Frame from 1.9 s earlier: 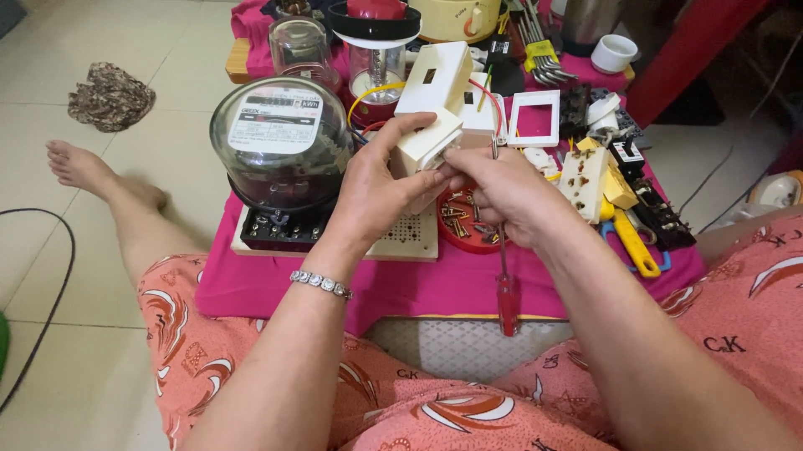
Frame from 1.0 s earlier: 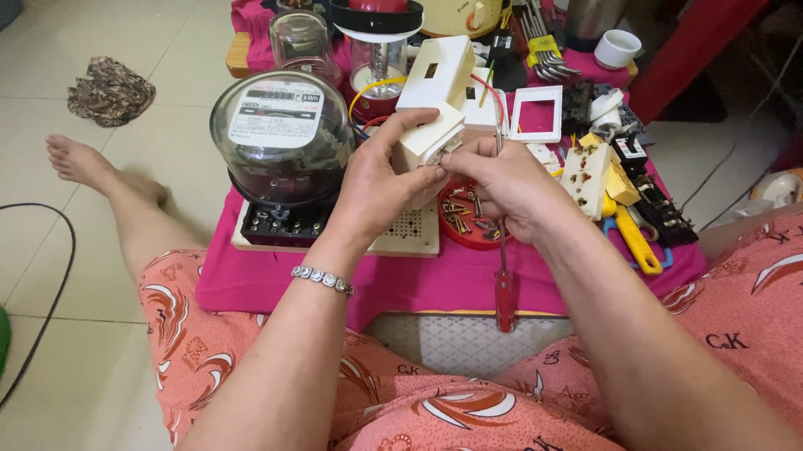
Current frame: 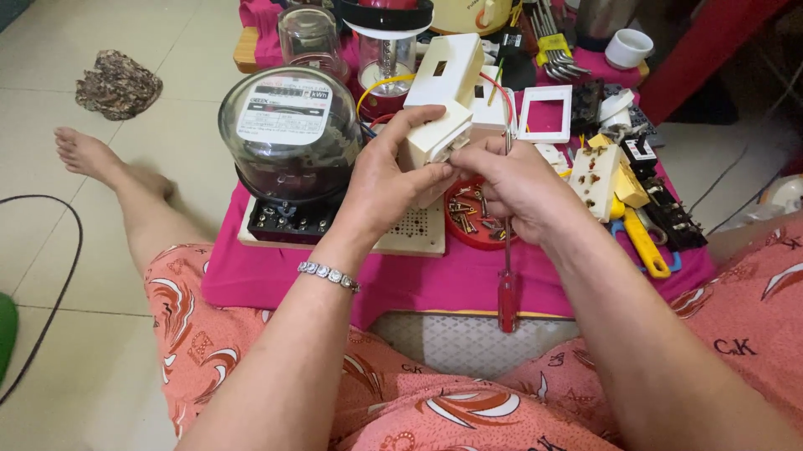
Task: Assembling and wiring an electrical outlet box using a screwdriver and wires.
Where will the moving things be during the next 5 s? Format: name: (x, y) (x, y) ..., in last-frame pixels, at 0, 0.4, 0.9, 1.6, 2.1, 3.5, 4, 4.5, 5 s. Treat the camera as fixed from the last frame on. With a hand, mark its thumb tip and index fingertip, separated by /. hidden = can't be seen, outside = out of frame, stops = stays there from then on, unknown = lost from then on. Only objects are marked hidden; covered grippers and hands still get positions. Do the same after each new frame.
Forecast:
cream plastic outlet box: (432, 133) (432, 133) (430, 133) (432, 136) (459, 120) (526, 117) (510, 113) stops
white socket plate with blue wires: (452, 142) (452, 142) (450, 145) (452, 146) (480, 130) hidden hidden hidden (530, 126)
red-handled screwdriver: (508, 273) (507, 276) (569, 277) (550, 284) (533, 281) (517, 280) (504, 285) stops
left hand: (456, 172)/(441, 107) (455, 172)/(442, 108) (455, 173)/(440, 110) (454, 174)/(442, 109) (477, 158)/(462, 92) (501, 158)/(458, 96) (478, 140)/(456, 121) (485, 149)/(455, 79) (496, 154)/(454, 86)
right hand: (456, 161)/(461, 168) (455, 154)/(455, 167) (497, 181)/(504, 192) (477, 158)/(484, 176) (455, 189)/(475, 143) (550, 131)/(516, 129) (514, 143)/(500, 138) (519, 144)/(505, 140) (523, 136)/(491, 136)

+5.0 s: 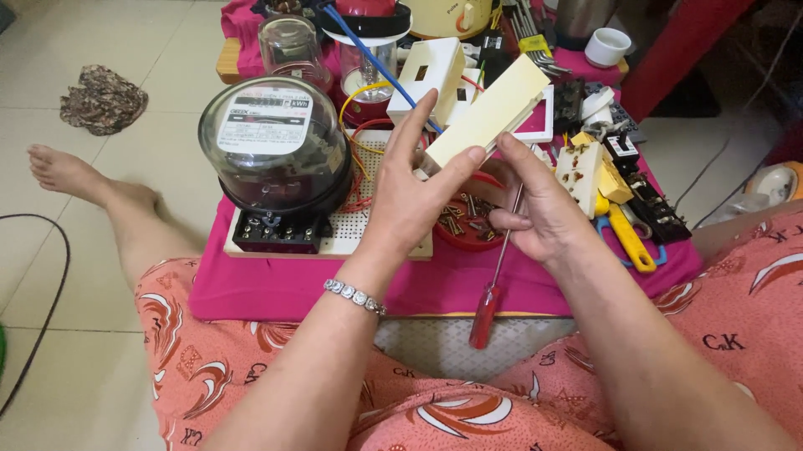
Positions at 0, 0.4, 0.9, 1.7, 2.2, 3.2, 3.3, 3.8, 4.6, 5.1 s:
cream plastic outlet box: (489, 114) (493, 118) (487, 109) (488, 121) (488, 128) (482, 133) (483, 133) (496, 121) (443, 76) (436, 84)
white socket plate with blue wires: (512, 128) (516, 129) (509, 127) hidden hidden hidden hidden (492, 175) (511, 144) (515, 143)
red-handled screwdriver: (493, 286) (491, 286) (493, 283) (498, 277) (495, 278) (497, 279) (499, 279) (499, 278) (502, 279) (519, 278)
left hand: (479, 157)/(435, 91) (472, 154)/(447, 101) (461, 151)/(444, 108) (474, 157)/(454, 106) (472, 162)/(435, 78) (423, 122)/(424, 118) (424, 122)/(428, 120) (448, 124)/(445, 122) (426, 107)/(390, 110) (416, 117)/(352, 69)
right hand: (506, 138)/(475, 139) (510, 137)/(480, 140) (501, 142)/(484, 139) (502, 157)/(490, 123) (499, 160)/(489, 132) (491, 167)/(489, 138) (493, 165)/(491, 136) (487, 159)/(485, 132) (487, 148)/(507, 126) (502, 149)/(501, 132)

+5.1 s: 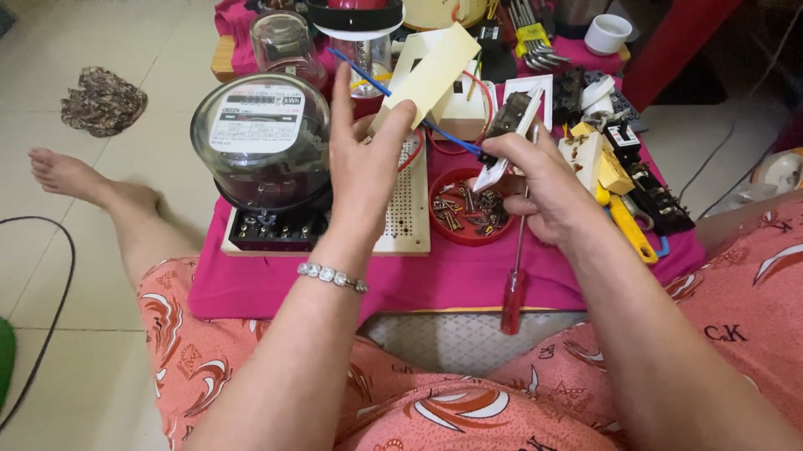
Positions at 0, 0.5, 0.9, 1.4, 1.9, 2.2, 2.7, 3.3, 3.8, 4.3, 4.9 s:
cream plastic outlet box: (428, 78) (429, 96) (418, 107) (420, 106) (432, 110) (436, 114) (440, 110) (366, 73) (379, 112) (404, 104) (464, 90)
white socket plate with blue wires: (509, 135) (508, 136) (503, 140) (507, 139) (508, 146) (510, 149) (514, 148) (563, 153) (582, 139) (589, 136) (549, 137)
red-handled screwdriver: (517, 272) (516, 273) (514, 272) (517, 271) (518, 276) (521, 279) (520, 279) (541, 271) (541, 262) (543, 257) (507, 272)
left hand: (408, 112)/(344, 64) (392, 102)/(374, 90) (364, 95)/(376, 99) (379, 100)/(383, 97) (392, 110)/(392, 112) (400, 110)/(400, 112) (449, 127)/(424, 110) (361, 89)/(351, 94) (339, 121)/(371, 132) (361, 130)/(398, 126) (408, 101)/(445, 106)
right hand: (497, 142)/(496, 125) (475, 152)/(495, 112) (476, 175)/(494, 121) (476, 168)/(495, 118) (505, 122)/(500, 145) (512, 121)/(502, 149) (515, 121)/(503, 149) (563, 114)/(551, 138) (609, 110)/(562, 128) (617, 116)/(571, 122) (577, 114)/(527, 126)

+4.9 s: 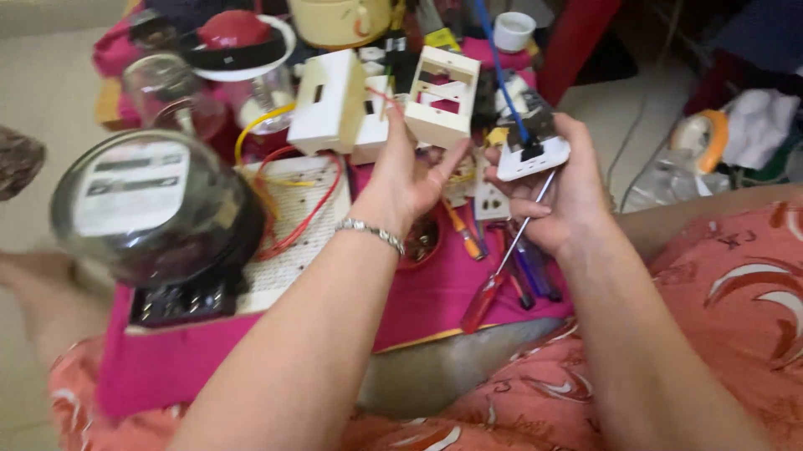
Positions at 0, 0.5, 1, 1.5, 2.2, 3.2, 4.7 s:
cream plastic outlet box: (440, 96) (415, 104) (508, 106) stops
white socket plate with blue wires: (532, 140) (509, 143) (496, 143) (483, 151) (434, 178) (407, 173) (444, 177)
red-handled screwdriver: (493, 278) (478, 278) (474, 278) (493, 294) (502, 290) (523, 252) (523, 252)
left hand: (390, 104)/(428, 108) (382, 97)/(410, 111) (440, 95)/(467, 124) (491, 177)/(458, 136) (418, 188)/(415, 174) (398, 183)/(400, 172) (407, 174)/(421, 175)
right hand: (560, 117)/(510, 129) (535, 116)/(485, 128) (523, 121)/(481, 132) (506, 116)/(487, 153) (506, 184)/(503, 157) (526, 208)/(519, 204) (472, 216)/(455, 200)

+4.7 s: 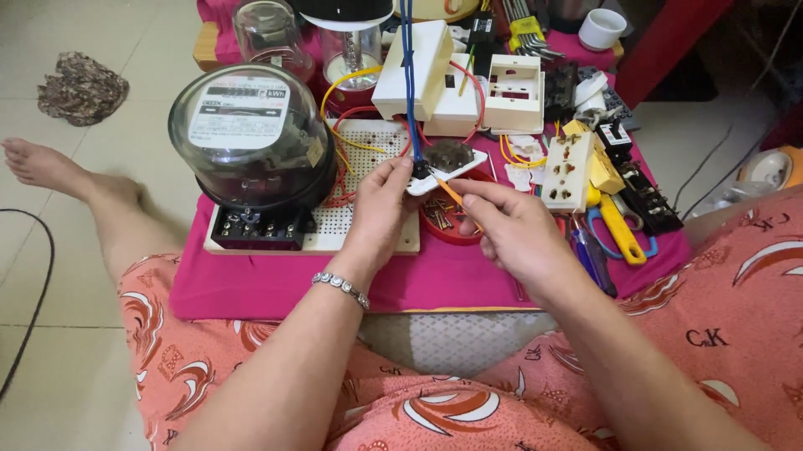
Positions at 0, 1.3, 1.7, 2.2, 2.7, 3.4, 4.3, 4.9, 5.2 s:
orange tester screwdriver: (457, 198) (467, 212) (469, 217) (472, 219) (472, 219) (476, 218) (472, 216) (469, 212) (456, 197)
left hand: (408, 160)/(422, 161) (410, 164)/(423, 164) (415, 163)/(426, 163) (414, 162)/(425, 163) (415, 164)/(426, 164) (428, 173)/(429, 162) (428, 185)/(430, 163) stops

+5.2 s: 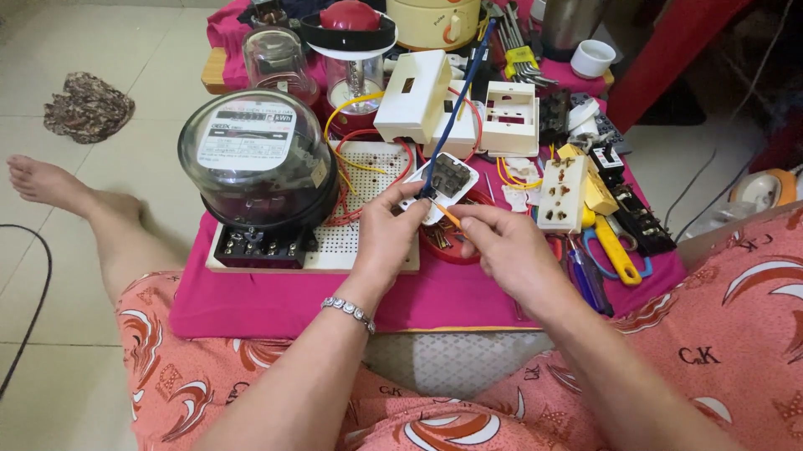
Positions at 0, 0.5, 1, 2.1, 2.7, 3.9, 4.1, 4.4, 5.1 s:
right hand: (468, 223)/(453, 211) (460, 238)/(455, 217) (469, 240)/(457, 213) (466, 228)/(456, 216) (473, 228)/(459, 216) stops

